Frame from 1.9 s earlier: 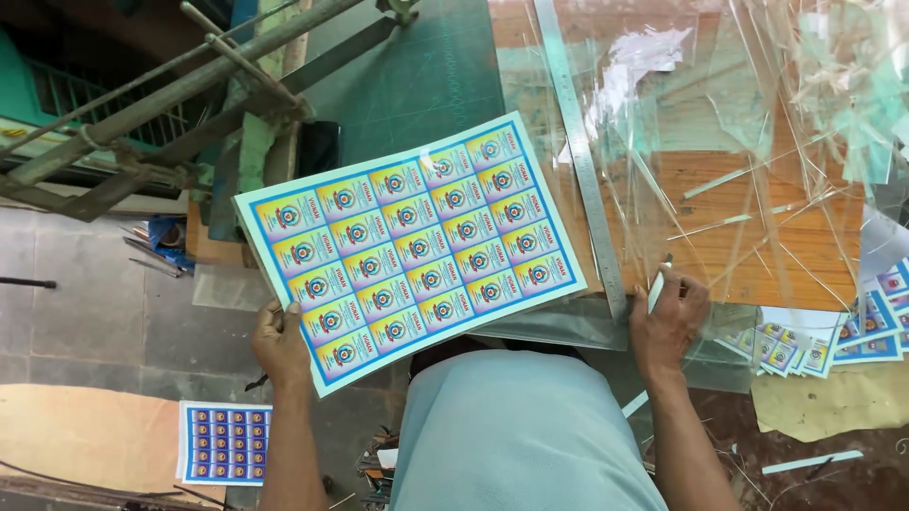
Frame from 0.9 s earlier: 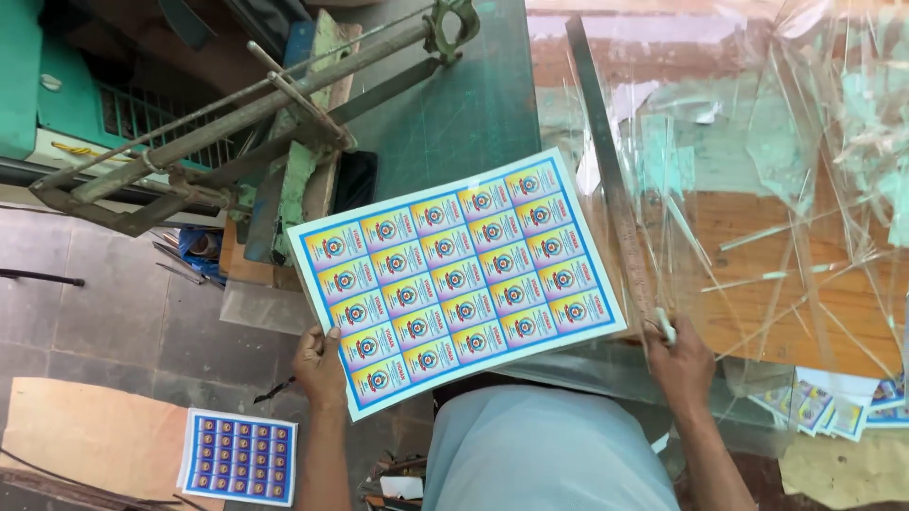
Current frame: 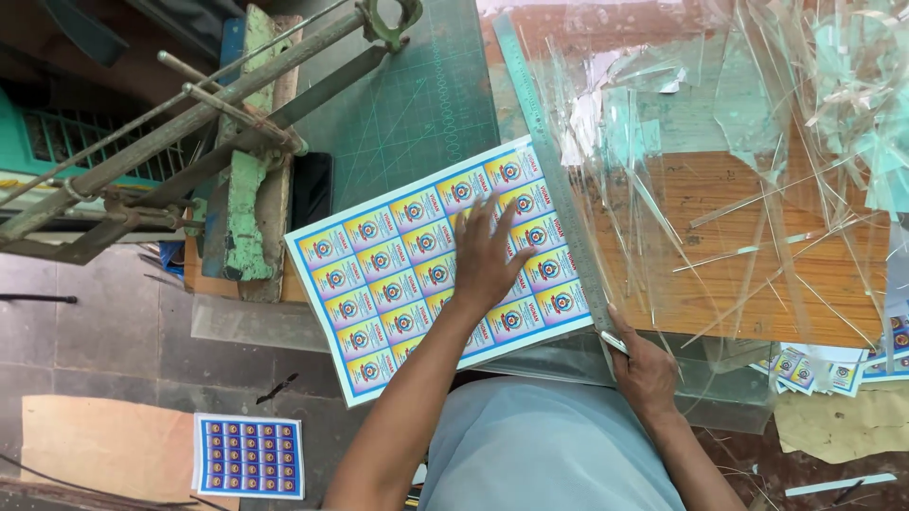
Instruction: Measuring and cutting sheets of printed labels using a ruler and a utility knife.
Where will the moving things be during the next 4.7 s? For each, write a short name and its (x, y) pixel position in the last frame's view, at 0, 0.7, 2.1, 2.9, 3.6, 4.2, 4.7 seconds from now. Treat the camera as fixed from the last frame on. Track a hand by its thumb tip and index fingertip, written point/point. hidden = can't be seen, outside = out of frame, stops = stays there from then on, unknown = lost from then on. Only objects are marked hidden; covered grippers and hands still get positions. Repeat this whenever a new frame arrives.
long steel ruler: (557, 192) (564, 174) (563, 183) (568, 197) (571, 198) (561, 196) (551, 193)
left hand: (533, 252)/(512, 205) (575, 235)/(540, 151) (572, 240)/(534, 154) (573, 238)/(534, 153) (569, 235)/(532, 148) (571, 243)/(533, 152) (568, 256)/(531, 156)

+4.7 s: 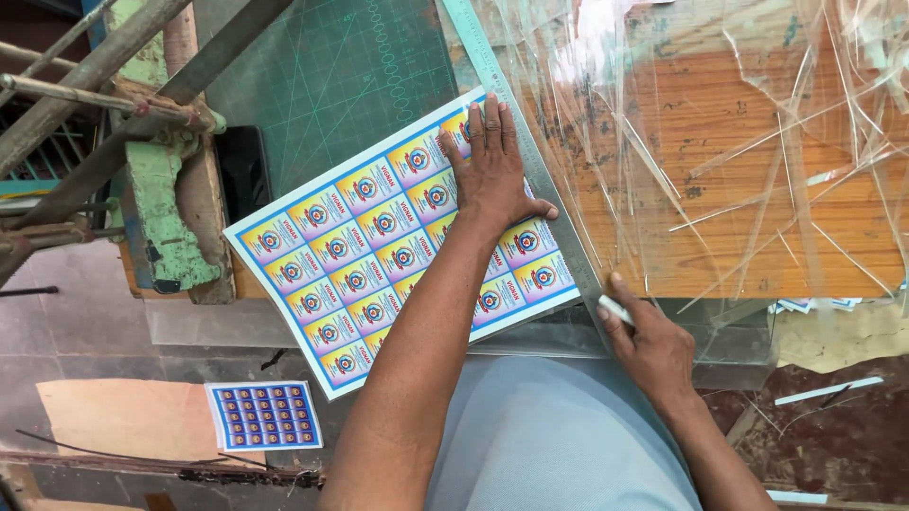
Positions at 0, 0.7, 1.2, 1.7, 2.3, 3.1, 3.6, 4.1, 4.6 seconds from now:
laminated sheet of colorful labels: (406, 244) (406, 244) (406, 244) (406, 244) (406, 244) (406, 244) (406, 244) (426, 241) (411, 265)
long steel ruler: (527, 152) (507, 143) (491, 135) (489, 134) (515, 133) (547, 144) (547, 170) stops
white utility knife: (615, 309) (538, 125) (515, 99) (516, 113) hidden hidden (672, 268) (662, 252) (863, 258)
left hand: (555, 223)/(501, 107) (542, 214)/(498, 105) (544, 221)/(502, 102) (541, 219)/(497, 99) (546, 210)/(502, 86) (562, 203)/(507, 83) (564, 189)/(506, 88) (562, 208)/(508, 123) (341, 315)/(288, 311)
right hand: (602, 314)/(615, 276) (533, 134)/(533, 101) (518, 108)/(514, 80) (521, 125)/(514, 90) (554, 211)/(552, 173) (634, 332)/(623, 293) (666, 284)/(674, 264) (639, 255)/(658, 254) (829, 268)/(840, 271)

